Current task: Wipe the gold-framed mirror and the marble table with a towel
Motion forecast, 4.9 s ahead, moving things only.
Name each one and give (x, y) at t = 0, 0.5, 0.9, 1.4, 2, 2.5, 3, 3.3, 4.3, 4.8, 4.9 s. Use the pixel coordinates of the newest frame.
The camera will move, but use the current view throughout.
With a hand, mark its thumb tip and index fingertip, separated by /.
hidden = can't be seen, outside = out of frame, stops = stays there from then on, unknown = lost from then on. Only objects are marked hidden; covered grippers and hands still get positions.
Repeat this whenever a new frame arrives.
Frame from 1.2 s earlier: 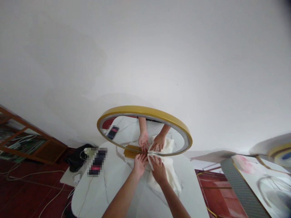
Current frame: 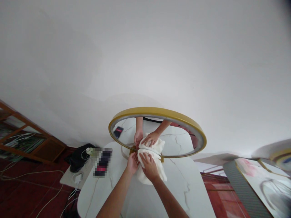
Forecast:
white towel: (152, 168) (156, 170) (134, 159) (137, 162) (135, 160) (134, 159) (127, 147) (145, 140) (162, 147) stops
left hand: (136, 152)/(137, 152) (127, 152)/(130, 149) (120, 148)/(122, 145) (117, 147)/(119, 142) (117, 146)/(119, 143) (115, 146)/(119, 143) (116, 146)/(119, 143) (111, 145)/(108, 138) (127, 132)/(128, 121) (127, 130)/(123, 118) (126, 130)/(123, 118)
right hand: (145, 165)/(140, 153) (148, 166)/(142, 154) (131, 158)/(126, 147) (132, 158)/(127, 148) (128, 155)/(122, 146) (126, 154)/(120, 145) (127, 146)/(122, 134) (146, 140)/(150, 131) (156, 144)/(153, 134) (146, 147)/(139, 138) (147, 145)/(140, 135)

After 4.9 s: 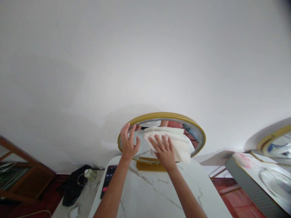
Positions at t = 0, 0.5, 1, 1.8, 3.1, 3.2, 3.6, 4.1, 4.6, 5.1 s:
white towel: (170, 147) (167, 148) (168, 147) (169, 145) (167, 144) (163, 147) (169, 145) (182, 155) (195, 148) (197, 152)
left hand: (138, 136)/(135, 126) (137, 137)/(135, 126) (136, 137)/(135, 126) (136, 137)/(135, 126) (136, 137)/(135, 125) (136, 137)/(135, 125) (135, 137)/(135, 126) (137, 136)/(135, 125) (159, 132)/(162, 119) (174, 132)/(178, 119)
right hand: (157, 148)/(151, 140) (155, 150)/(145, 143) (154, 149)/(145, 141) (156, 148)/(147, 140) (156, 145)/(148, 135) (153, 147)/(144, 138) (161, 146)/(154, 136) (172, 156)/(165, 145) (185, 147)/(181, 136) (188, 152)/(184, 140)

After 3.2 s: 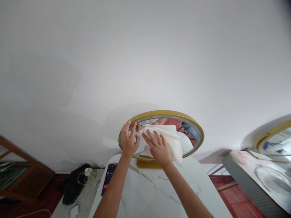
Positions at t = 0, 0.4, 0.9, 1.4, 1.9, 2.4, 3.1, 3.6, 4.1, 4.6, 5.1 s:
white towel: (164, 144) (169, 142) (182, 152) (194, 145) (196, 149) (193, 150) (196, 142) (197, 144) (194, 149) (189, 152) (183, 161)
left hand: (137, 134)/(136, 123) (136, 135)/(136, 124) (138, 134)/(136, 123) (160, 130)/(163, 117) (174, 130)/(178, 117) (175, 128)/(175, 115) (173, 128)/(173, 115) unknown
right hand: (153, 144)/(145, 135) (161, 144)/(154, 134) (172, 153)/(165, 143) (184, 144)/(181, 133) (187, 149)/(184, 138) (182, 150)/(178, 139) (184, 142)/(182, 131) (186, 143)/(183, 133) (186, 148)/(182, 138) (184, 151)/(185, 141) (181, 160)/(178, 149)

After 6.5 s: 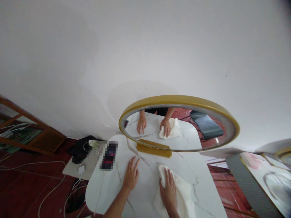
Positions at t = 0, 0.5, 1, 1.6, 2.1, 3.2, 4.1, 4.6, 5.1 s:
white towel: (176, 193) (175, 174) (175, 174) (175, 175) (175, 175) (172, 175) (175, 175) (157, 168) (168, 172)
left hand: (135, 169)/(139, 159) (135, 160)/(138, 150) (130, 159)/(131, 150) (115, 162)/(112, 153) (136, 159)/(139, 150) (136, 159)/(138, 149) unknown
right hand: (162, 181)/(166, 170) (168, 160)/(169, 153) (167, 160)/(170, 153) (167, 161)/(169, 153) (165, 162)/(165, 153) (161, 164)/(161, 154) (164, 163)/(165, 154) (146, 161)/(146, 150) (157, 164)/(156, 153)

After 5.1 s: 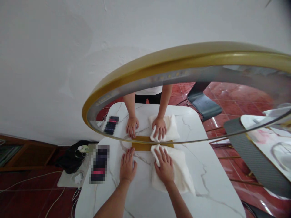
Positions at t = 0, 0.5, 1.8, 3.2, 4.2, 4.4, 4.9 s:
white towel: (172, 170) (175, 169) (178, 169) (183, 171) (157, 166) stops
right hand: (159, 162)/(156, 150) (160, 161)/(158, 150) (163, 159)/(162, 149) (167, 161)/(166, 150) (143, 162)/(139, 150) (142, 158)/(139, 147) (143, 159)/(140, 148)

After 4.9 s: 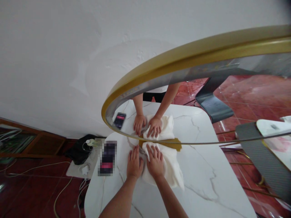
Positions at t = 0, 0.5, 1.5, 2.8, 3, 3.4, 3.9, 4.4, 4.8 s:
white towel: (164, 165) (165, 167) (160, 164) (199, 175) (199, 172) (197, 175) (196, 171) (185, 174) (166, 169)
right hand: (150, 157)/(148, 146) (150, 159)/(148, 148) (145, 157)/(144, 145) (182, 158)/(181, 147) (182, 155)/(181, 145) (181, 158)/(181, 148) (181, 155)/(182, 145) (170, 159)/(172, 148) (152, 159)/(153, 147)

